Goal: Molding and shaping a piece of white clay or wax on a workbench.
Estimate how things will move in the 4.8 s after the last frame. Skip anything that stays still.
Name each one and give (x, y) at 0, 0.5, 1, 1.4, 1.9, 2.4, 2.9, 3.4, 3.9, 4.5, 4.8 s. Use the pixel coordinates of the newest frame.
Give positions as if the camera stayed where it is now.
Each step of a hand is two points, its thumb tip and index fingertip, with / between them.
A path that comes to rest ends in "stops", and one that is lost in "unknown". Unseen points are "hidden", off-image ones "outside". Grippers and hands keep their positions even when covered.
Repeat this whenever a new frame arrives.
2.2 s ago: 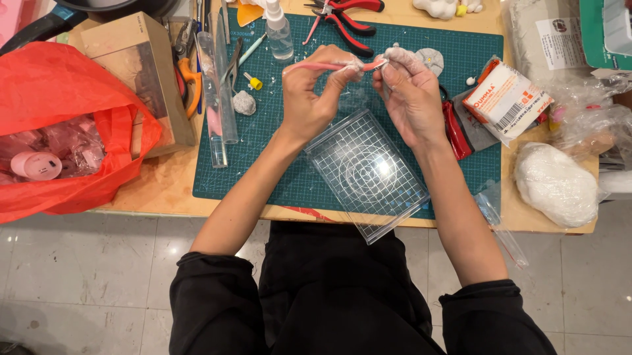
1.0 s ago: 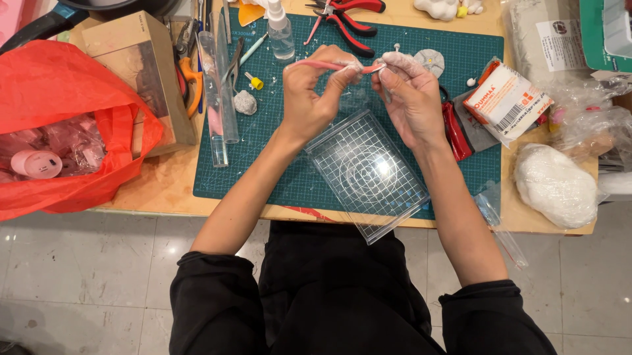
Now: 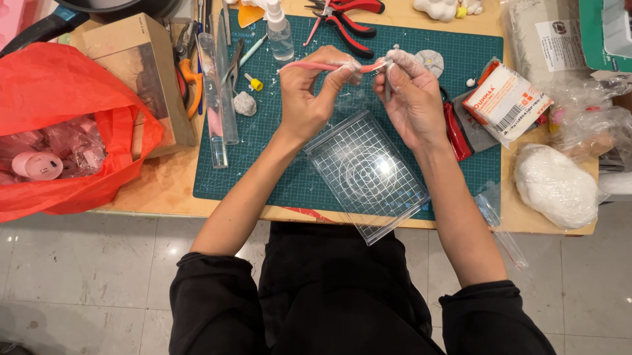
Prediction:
pink sculpting tool: (329, 67) (329, 67) (334, 72) (334, 73) (336, 72) (334, 67) (333, 67) (310, 51) (299, 76) (283, 112) (283, 112)
flat grey clay piece: (388, 78) (389, 78) (391, 79) (391, 79) (391, 80) (388, 84) (389, 83) (384, 79) (376, 85) stops
left hand: (350, 67)/(354, 70) (348, 69)/(352, 70) (354, 72)/(359, 71) (357, 73)/(360, 71) (357, 72)/(361, 70) (353, 69)/(358, 67) (353, 68)/(356, 67) (312, 62)/(303, 63) (354, 72)/(362, 54) (356, 84)/(357, 68) (355, 85)/(359, 70)
right hand: (394, 68)/(385, 60) (400, 64)/(387, 63) (402, 65)/(388, 64) (402, 63)/(386, 64) (401, 65)/(388, 65) (397, 68)/(378, 69) (400, 64)/(376, 66) (393, 67)/(377, 63) (384, 75)/(368, 78) stops

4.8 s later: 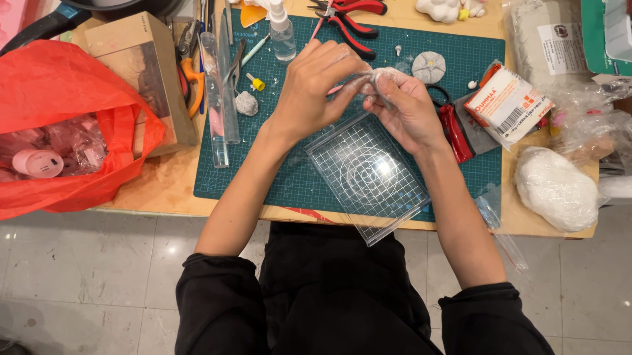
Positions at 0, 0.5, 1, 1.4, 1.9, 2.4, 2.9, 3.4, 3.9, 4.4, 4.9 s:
flat grey clay piece: (378, 85) (378, 90) (376, 90) (377, 89) (378, 90) (379, 89) (377, 90) (378, 91) (377, 90) (373, 97) (373, 98)
right hand: (384, 77)/(370, 83) (382, 78)/(364, 84) (379, 83)/(363, 87) (385, 80)/(364, 84) (386, 78)/(364, 86) (392, 76)/(368, 83) (390, 80)/(369, 85) (389, 80)/(367, 80) (388, 82)/(368, 82) (380, 89)/(365, 98) (379, 89)/(362, 95)

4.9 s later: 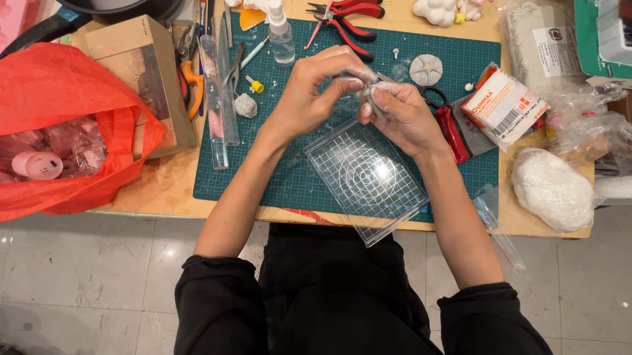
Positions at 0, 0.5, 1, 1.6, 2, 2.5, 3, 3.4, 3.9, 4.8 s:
flat grey clay piece: (372, 100) (375, 107) (375, 97) (375, 97) (376, 96) (375, 85) (373, 86) (373, 85) (395, 70) (399, 71)
left hand: (349, 84)/(367, 78) (359, 96)/(360, 90) (362, 87)/(363, 77) (363, 86)/(362, 79) (362, 87)/(362, 80) (362, 81)/(364, 71) (362, 85)/(364, 77) (363, 82)/(364, 69) (364, 79)/(364, 67) (369, 82)/(370, 72)
right hand: (378, 91)/(362, 97) (380, 97)/(366, 110) (382, 89)/(367, 93) (381, 88)/(367, 93) (381, 86)/(370, 86) (382, 81)/(375, 83) (380, 84)/(372, 84) (381, 84)/(374, 85) (389, 78)/(386, 66) (386, 79)/(382, 70)

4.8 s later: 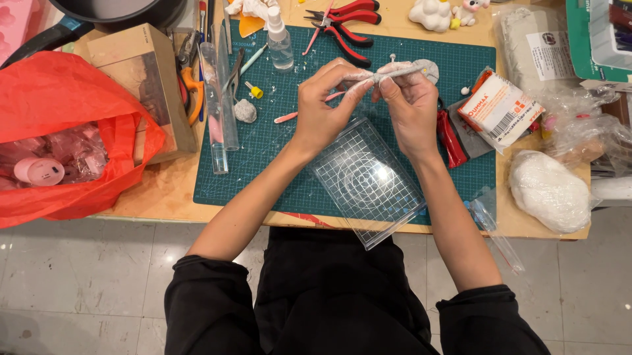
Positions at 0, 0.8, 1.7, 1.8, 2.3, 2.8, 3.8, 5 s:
flat grey clay piece: (396, 73) (376, 86) (370, 91) (370, 92) (370, 93) (370, 98) (367, 100) (365, 91)
left hand: (367, 85)/(368, 74) (355, 88)/(359, 79) (358, 88)/(363, 82) (358, 89)/(363, 83) (359, 90)/(363, 84) (359, 89)/(365, 75) (357, 90)/(358, 85) (358, 89)/(358, 82)
right hand: (383, 81)/(380, 73) (373, 93)/(366, 84) (372, 95)/(365, 93) (373, 96)/(365, 93) (371, 98)/(364, 92) (371, 96)/(362, 93) (368, 100)/(360, 93) (371, 93)/(358, 94)

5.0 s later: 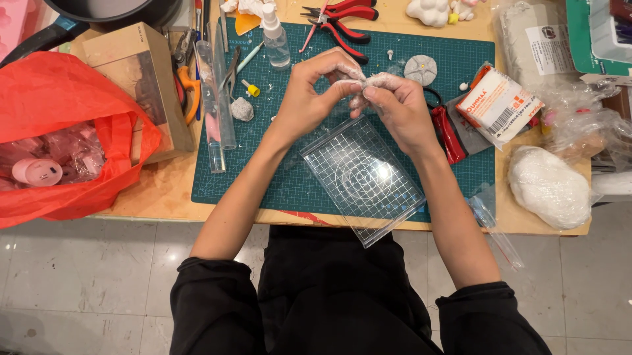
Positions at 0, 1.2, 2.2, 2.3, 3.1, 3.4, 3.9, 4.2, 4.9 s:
pink sculpting tool: hidden hidden hidden hidden hidden (316, 101) (306, 36) (312, 42) (317, 51)
flat grey clay piece: (364, 89) (362, 90) (361, 87) (362, 87) (358, 90) (369, 81) (376, 80) (373, 84) (371, 87)
left hand: (357, 86)/(357, 79) (357, 79)/(357, 76) (354, 86)/(355, 80) (353, 86)/(355, 78) (351, 84)/(351, 80) (317, 92)/(307, 86) (316, 39)/(320, 23) (318, 43)/(323, 37) (330, 53)/(326, 49)
right hand: (370, 91)/(358, 91) (365, 92)/(354, 89) (366, 91)/(354, 89) (367, 92)/(354, 89) (360, 96)/(355, 85) (373, 82)/(367, 64) stops

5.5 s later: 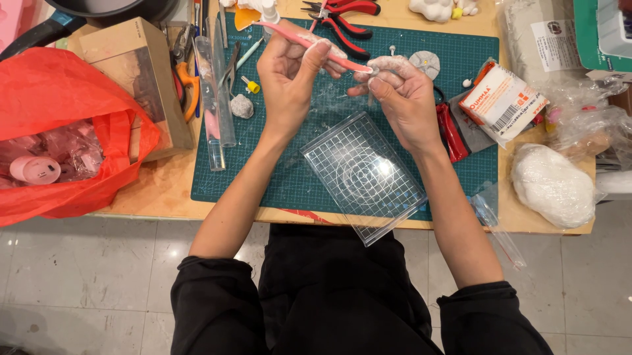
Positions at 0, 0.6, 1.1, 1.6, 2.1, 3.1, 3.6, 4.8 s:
flat grey clay piece: (372, 83) (372, 91) (371, 92) (369, 92) (370, 95) (371, 96) (373, 93) (369, 91)
left hand: (324, 46)/(322, 44) (324, 47)/(322, 47) (316, 43)/(316, 45) (314, 39)/(314, 40) (317, 41)/(317, 43) (319, 46)/(319, 46) (319, 47)/(321, 45) (311, 46)/(310, 48)
right hand: (374, 83)/(370, 65) (376, 84)/(366, 68) (377, 83)/(362, 71) (374, 86)/(356, 73) (375, 88)/(357, 76) (374, 90)/(361, 74) (377, 83)/(365, 70) (370, 88)/(372, 74)

